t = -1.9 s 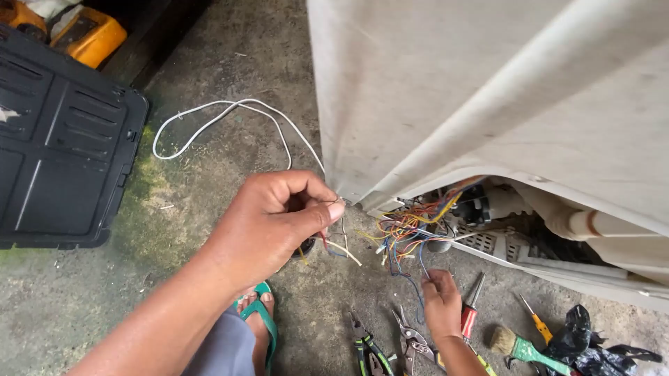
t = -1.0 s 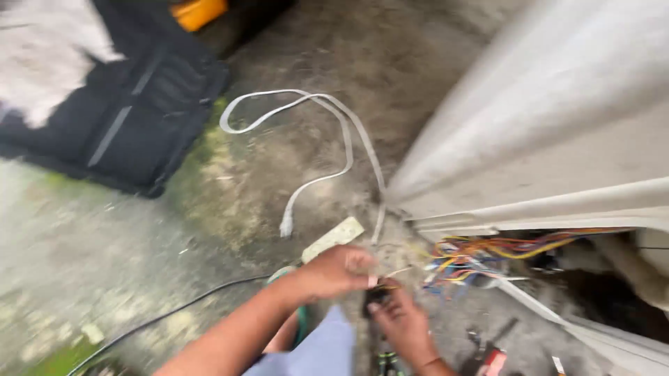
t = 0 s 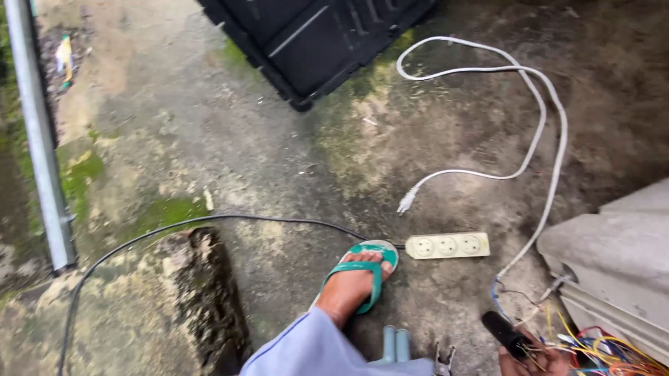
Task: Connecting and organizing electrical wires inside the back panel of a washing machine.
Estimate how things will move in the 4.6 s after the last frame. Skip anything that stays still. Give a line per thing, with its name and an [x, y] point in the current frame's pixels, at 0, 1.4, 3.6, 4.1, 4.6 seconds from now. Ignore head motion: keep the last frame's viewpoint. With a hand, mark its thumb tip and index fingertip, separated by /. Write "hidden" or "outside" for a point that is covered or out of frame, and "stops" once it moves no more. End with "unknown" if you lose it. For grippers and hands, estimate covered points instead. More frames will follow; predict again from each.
black cylindrical capacitor with leads: [506, 334] outside outside outside outside
left hand: [389, 269]/[378, 254] [382, 303]/[398, 282] unknown
right hand: [501, 348]/[533, 337] outside outside outside outside

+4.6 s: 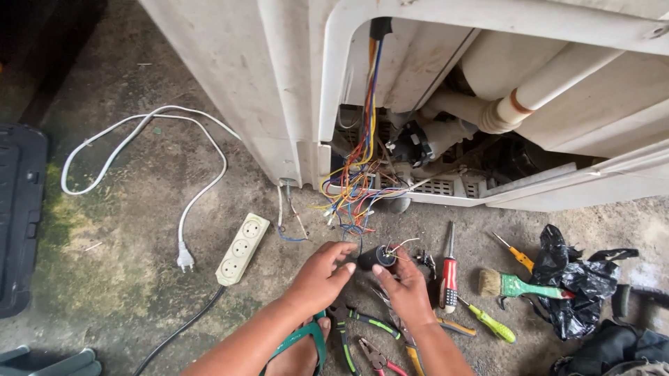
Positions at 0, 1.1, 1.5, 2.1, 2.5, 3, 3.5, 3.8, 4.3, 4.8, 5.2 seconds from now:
black cylindrical capacitor with leads: [376, 258] [312, 326] [313, 326] [309, 326] [312, 323] [319, 323] [319, 323] [317, 316] [325, 318] stops
yellow-handled metal snips: [408, 326] [408, 326] [408, 326] [404, 315] [402, 325] [359, 329] [357, 318] [357, 313] stops
left hand: [352, 266]/[357, 247] [330, 298]/[331, 287] [330, 303]/[321, 300] [323, 291]/[323, 292] [324, 284]/[322, 286] [328, 288]/[327, 286] [334, 290]/[332, 291] [334, 282]/[334, 285] [345, 281]/[343, 288] [343, 285]/[341, 287] [344, 284]/[337, 290]
right hand: [375, 269]/[384, 253] [334, 292]/[336, 289] [336, 303]/[335, 305] [387, 342]/[419, 304] [398, 357]/[412, 325] [362, 372]/[379, 318] [357, 364]/[379, 311] [360, 356]/[374, 306] [365, 357]/[366, 296] [373, 351]/[379, 289] [366, 355]/[362, 295]

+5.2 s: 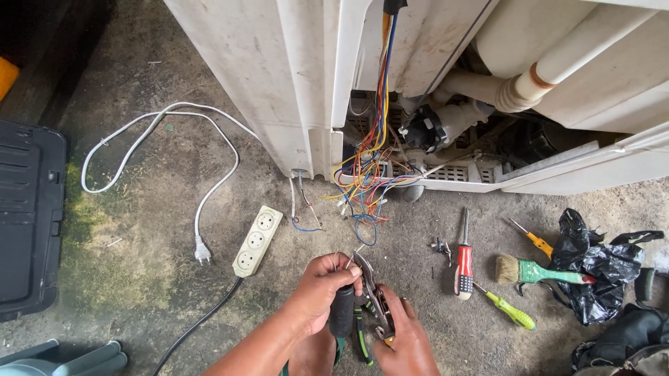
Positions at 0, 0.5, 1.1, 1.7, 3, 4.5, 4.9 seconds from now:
black cylindrical capacitor with leads: [342, 310] [339, 314] [337, 316] hidden [352, 298] [357, 294] [339, 313]
yellow-handled metal snips: [376, 301] [380, 307] [414, 285] [437, 280] stops
left hand: [360, 272]/[353, 278] [360, 277]/[353, 282] [361, 282]/[355, 283] [380, 257]/[373, 261] [362, 261]/[356, 254] [377, 279]/[372, 281] [363, 277]/[358, 281]
right hand: [384, 342]/[378, 283] [382, 347]/[373, 290] [413, 288]/[414, 256] [389, 252]/[390, 259] [385, 262]/[381, 267] [388, 269]/[390, 277] [409, 278]/[431, 266]

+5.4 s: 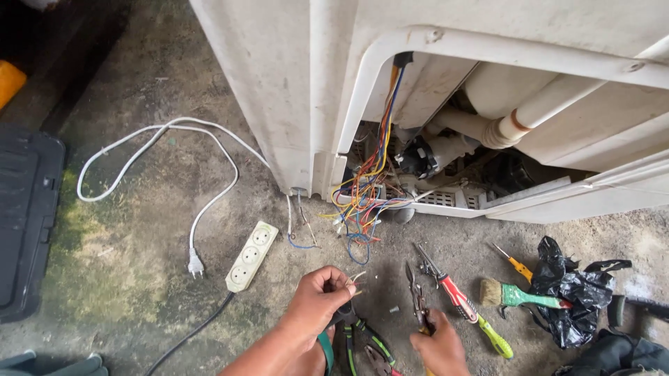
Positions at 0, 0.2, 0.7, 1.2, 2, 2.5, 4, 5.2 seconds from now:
black cylindrical capacitor with leads: [341, 311] [340, 303] [343, 301] [347, 307] [352, 308] [352, 303] [323, 337] [327, 333]
yellow-handled metal snips: [420, 308] [400, 324] [386, 320] [383, 313] [378, 312] [380, 310] [377, 329] [389, 335]
left hand: [354, 289]/[349, 289] [353, 285]/[346, 286] [354, 280]/[352, 280] [355, 290]/[348, 290] [353, 283]/[345, 288] [356, 290]/[345, 295] [354, 303]/[353, 306] [359, 303]/[358, 306]
right hand: [412, 341]/[432, 308] [396, 366]/[402, 327] [383, 362]/[404, 311] [382, 353]/[399, 303] [379, 353]/[390, 303] [378, 353]/[398, 301] [381, 375]/[369, 331] outside/[371, 341]

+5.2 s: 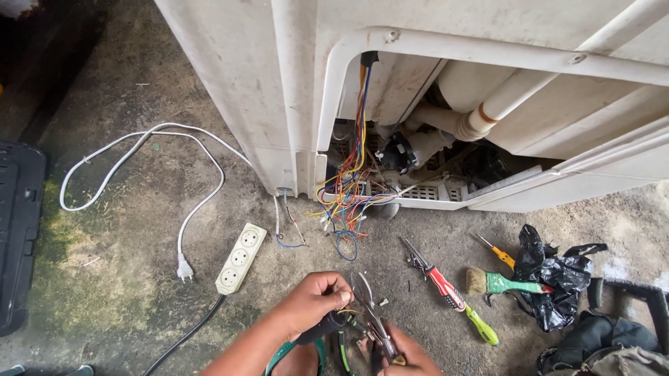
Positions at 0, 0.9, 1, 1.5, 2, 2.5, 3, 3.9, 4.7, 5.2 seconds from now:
black cylindrical capacitor with leads: [319, 328] [323, 295] [323, 292] [328, 283] [320, 285] [319, 284] [306, 271] stops
yellow-handled metal snips: [378, 326] [399, 311] stops
bundle of multicolored wires: [347, 202] [347, 202] [347, 202] [347, 202] [344, 201] [348, 208] [361, 208] stops
left hand: [350, 298]/[348, 301] [327, 275]/[327, 280] [326, 274]/[326, 276] [324, 270]/[325, 272] [319, 276]/[319, 273] [314, 277]/[315, 277] [299, 267]/[300, 266] [362, 266]/[350, 231] [342, 256]/[345, 246] [345, 280]/[348, 253]
right hand: [375, 370]/[363, 335] [386, 341]/[415, 303] [385, 340]/[417, 299] [345, 288]/[339, 271] [356, 243]/[355, 242] [407, 252]/[406, 246] [454, 274]/[455, 260] [458, 280]/[458, 266] [445, 286]/[444, 272] [439, 288]/[438, 274]

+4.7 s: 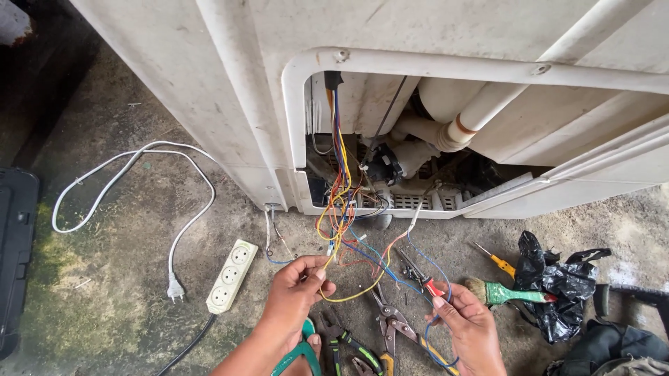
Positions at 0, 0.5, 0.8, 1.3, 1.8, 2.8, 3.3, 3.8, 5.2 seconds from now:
bundle of multicolored wires: [342, 225] [342, 224] [340, 222] [338, 224] [338, 223] [334, 225] [333, 224] [332, 227] [328, 220]
left hand: [325, 274]/[330, 262] [329, 299]/[333, 270] [328, 304]/[333, 275] [325, 305]/[332, 277] [315, 287]/[311, 286] [322, 299]/[316, 302] [337, 299]/[331, 302] [337, 301]/[329, 303] [313, 212]/[316, 229]
right hand: [436, 301]/[435, 285] [429, 302]/[429, 287] [426, 303]/[426, 288] [422, 306]/[422, 290] [419, 308]/[420, 294] [401, 301]/[402, 288] [354, 238]/[355, 215] [348, 223]/[349, 204] [351, 222]/[343, 217]

